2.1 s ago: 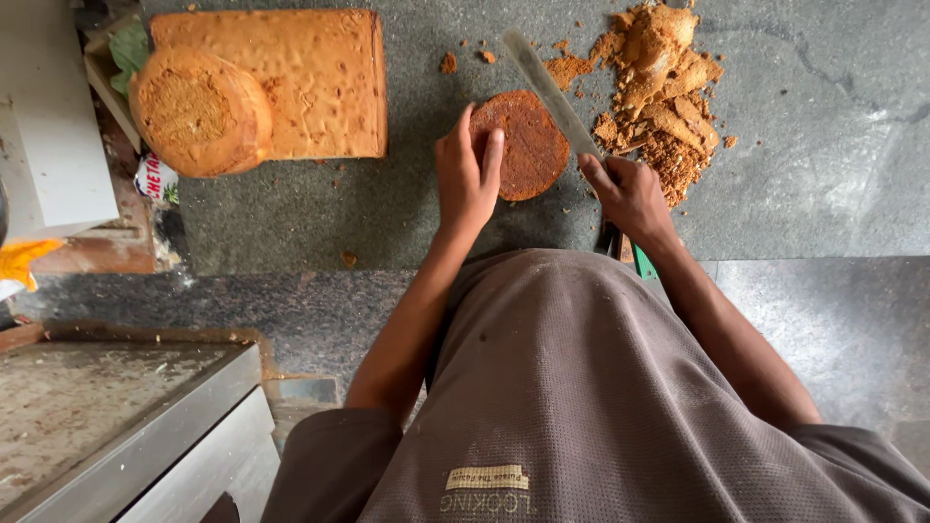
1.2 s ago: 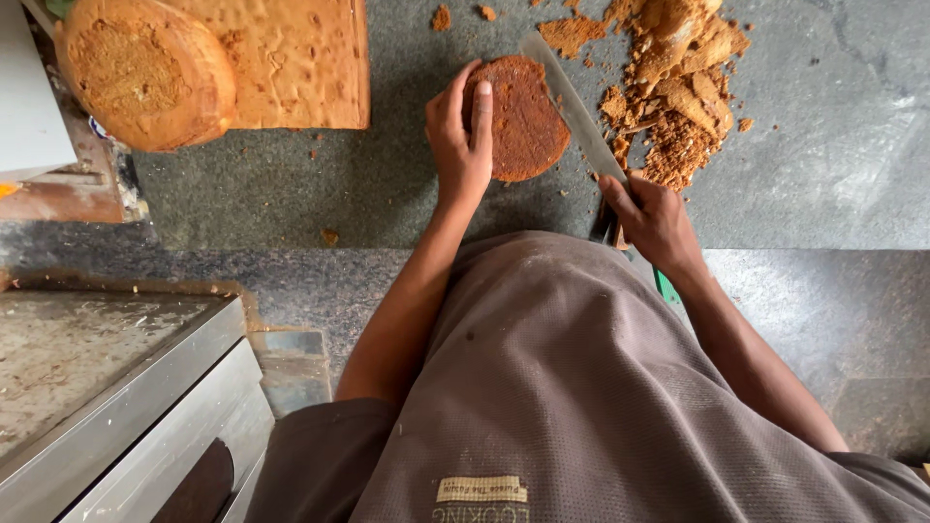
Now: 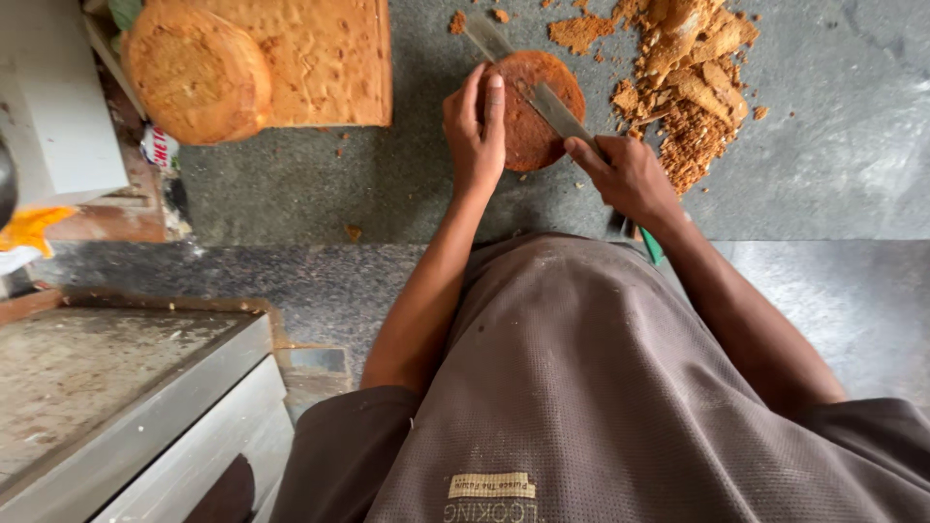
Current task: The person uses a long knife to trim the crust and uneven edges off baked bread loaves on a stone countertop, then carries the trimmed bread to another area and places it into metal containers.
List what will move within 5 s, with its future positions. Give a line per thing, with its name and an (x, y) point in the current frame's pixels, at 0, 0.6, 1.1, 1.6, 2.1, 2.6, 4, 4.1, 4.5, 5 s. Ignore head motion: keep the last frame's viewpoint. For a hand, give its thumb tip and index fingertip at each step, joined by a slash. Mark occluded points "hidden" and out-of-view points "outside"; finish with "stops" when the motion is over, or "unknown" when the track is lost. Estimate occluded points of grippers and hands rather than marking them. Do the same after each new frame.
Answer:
long knife with green handle: (567, 125) (577, 167) (612, 139) (613, 147) (614, 135) (564, 119) (551, 168) (565, 184) (679, 105) (687, 98)
left hand: (499, 89)/(487, 68) (484, 85)/(490, 79) (404, 21)/(444, 30) (374, 64)/(418, 63) (486, 126)/(447, 76) (503, 154)/(468, 99) (504, 155)/(473, 109) (506, 158)/(471, 114) (524, 96)/(486, 90) (564, 102)/(499, 60)
right hand: (573, 147)/(598, 180) (583, 186)/(595, 207) (620, 141)/(632, 197) (618, 153)/(628, 207) (614, 156)/(617, 189) (578, 149)/(596, 184) (566, 191)/(592, 208) (579, 209)/(597, 220) (675, 157)/(684, 163) (678, 135)/(679, 112)

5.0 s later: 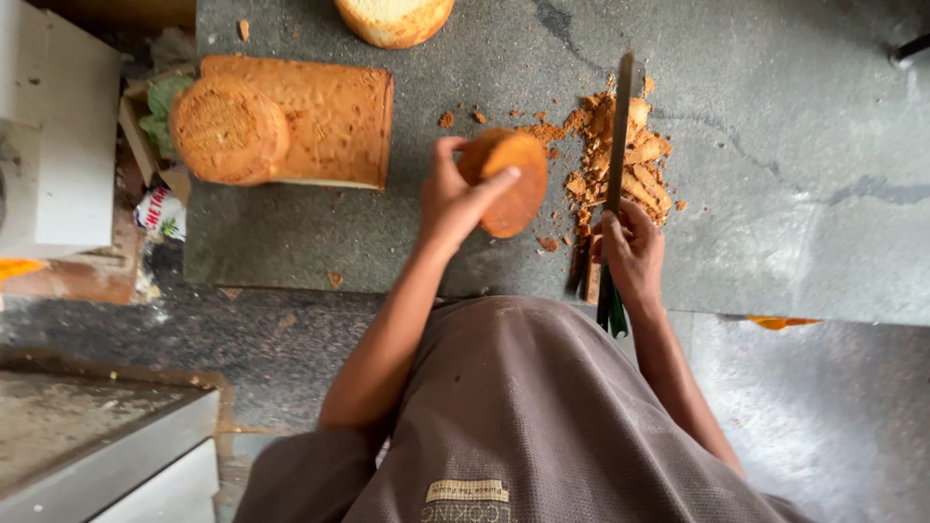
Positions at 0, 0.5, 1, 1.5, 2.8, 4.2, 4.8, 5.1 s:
small round brown loaf: (504, 182) (359, 186) (379, 156) (505, 152) stops
long knife with green handle: (615, 189) (451, 188) (573, 199) (581, 161) (557, 193) (523, 188) (556, 231) (565, 265)
left hand: (519, 177)/(471, 147) (323, 178)/(329, 163) (383, 159)/(342, 121) (488, 188)/(466, 149) (478, 184)/(449, 153) (474, 181)/(451, 152) (456, 165)/(453, 150) (451, 158)/(451, 147)
right hand: (610, 216)/(610, 200) (457, 200)/(461, 194) (568, 211)/(577, 209) (567, 210)/(589, 185) (561, 213)/(563, 242) (536, 214)/(550, 240) (567, 256)/(582, 281) (583, 284)/(593, 295)

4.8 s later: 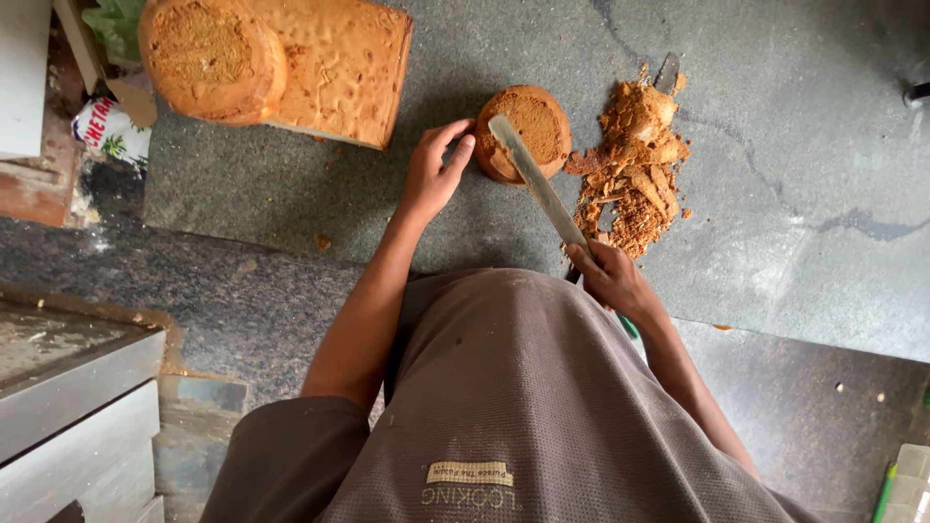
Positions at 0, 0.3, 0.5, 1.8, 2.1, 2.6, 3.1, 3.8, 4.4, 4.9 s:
small round brown loaf: (523, 134) (523, 134) (523, 134) (538, 148) (531, 151) (528, 149) (529, 157) (530, 147) (536, 142) (544, 144)
long knife with green handle: (564, 224) (566, 260) (581, 240) (605, 203) (597, 205) (596, 200) (586, 194) (589, 201) (589, 207) (591, 199)
left hand: (472, 139)/(469, 121) (466, 129)/(466, 116) (469, 122)/(466, 110) (545, 181)/(533, 111) (542, 178)/(523, 118) (538, 175)/(519, 116) (545, 181)/(528, 117) (549, 175)/(528, 122) (557, 174)/(531, 131) (565, 179)/(535, 133)
right hand: (572, 252)/(581, 278) (583, 282)/(589, 293) (595, 273)/(595, 289) (610, 236)/(603, 254) (600, 238)/(598, 262) (602, 237)/(597, 261) (591, 225)/(590, 257) (589, 226)/(589, 246) (588, 231)/(590, 245) (590, 220)/(593, 235)

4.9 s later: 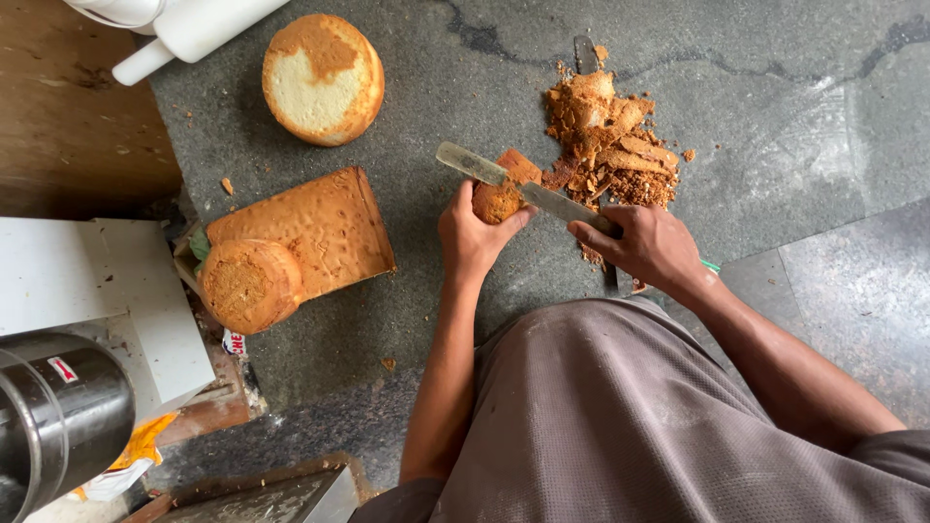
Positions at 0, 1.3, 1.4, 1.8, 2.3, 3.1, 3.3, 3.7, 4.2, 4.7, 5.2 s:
long knife with green handle: (570, 211) (582, 218) (581, 202) (588, 212) (583, 199) (612, 176) (597, 202) (612, 195) (645, 206) (633, 208) (674, 147)
left hand: (534, 211)/(490, 188) (528, 203)/(480, 177) (528, 200)/(485, 172) (534, 199)/(490, 175) (529, 210)/(485, 180) (516, 202)/(472, 174) stops
right hand: (576, 232)/(595, 237) (591, 241)/(610, 246) (588, 225)/(611, 245) (595, 237)/(620, 248) (590, 221)/(614, 244) (629, 212)/(641, 246) (613, 233)/(619, 260) (628, 228)/(634, 244) (654, 220)/(672, 223) (647, 224)/(662, 225) (681, 193)/(669, 211)

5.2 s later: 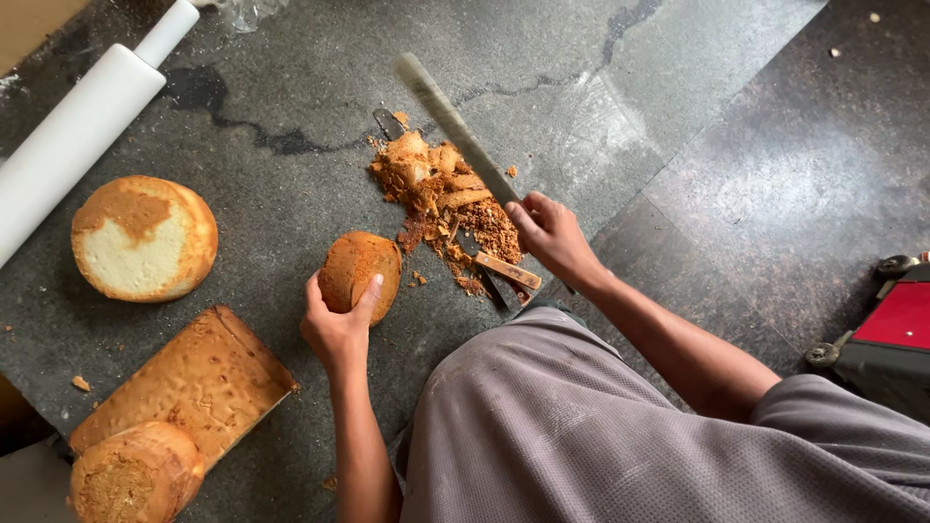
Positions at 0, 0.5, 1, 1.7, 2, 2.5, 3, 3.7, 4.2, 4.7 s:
small round brown loaf: (359, 276) (358, 278) (361, 278) (368, 296) (349, 312) (330, 324) (342, 317) (337, 308) stops
long knife with green handle: (488, 171) (479, 199) (476, 191) (421, 211) (386, 232) (397, 310) (381, 278) (403, 284) (405, 282) (386, 281)
left hand: (380, 278)/(329, 270) (379, 280)/(330, 271) (377, 280)/(326, 273) (399, 302)/(340, 304) (374, 321)/(314, 315) (354, 337)/(309, 314) (360, 321)/(313, 309) (358, 315)/(316, 310) (364, 307)/(328, 308) (370, 317)/(315, 303)
right hand: (512, 207)/(513, 224) (500, 224)/(506, 244) (498, 219)/(507, 241) (443, 240)/(451, 242) (411, 267)/(428, 264) (406, 318)/(439, 336) (392, 292)/(436, 294) (406, 299)/(440, 290) (410, 298)/(441, 292) (390, 298)/(417, 289)

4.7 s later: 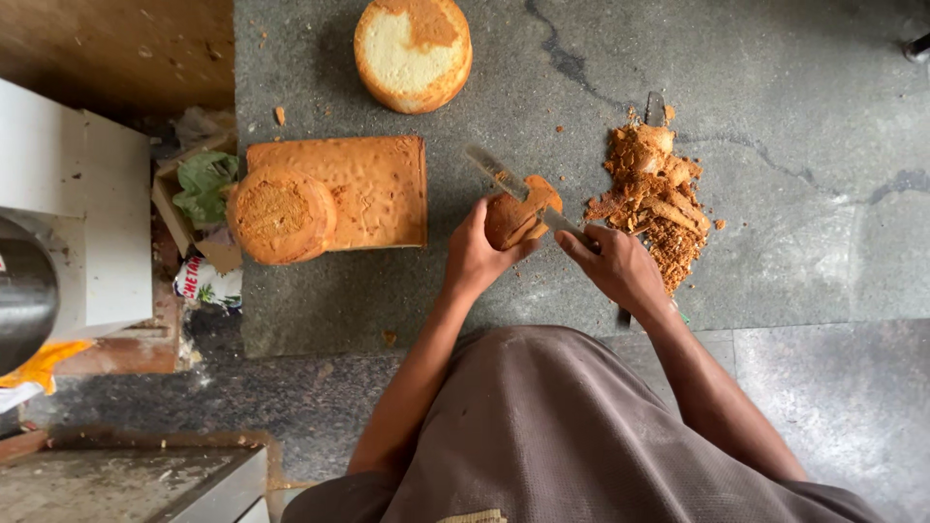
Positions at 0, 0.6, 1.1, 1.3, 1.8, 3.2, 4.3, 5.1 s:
small round brown loaf: (519, 215) (533, 207) (541, 199) (543, 207) (545, 225) (557, 224) stops
long knife with green handle: (564, 227) (572, 220) (572, 219) (583, 215) (576, 241) (589, 241) (588, 249) (605, 256)
left hand: (542, 242)/(501, 198) (548, 232)/(515, 203) (559, 226)/(520, 203) (562, 234)/(523, 196) (557, 256)/(522, 220) (571, 248)/(542, 207) (560, 257)/(532, 215) (575, 249)/(545, 211)
right hand: (562, 241)/(576, 252) (575, 238)/(597, 252) (574, 234)/(589, 246) (585, 232)/(600, 251) (581, 259)/(596, 277) (594, 258)/(599, 272) (591, 264)/(602, 277) (607, 273)/(612, 289)

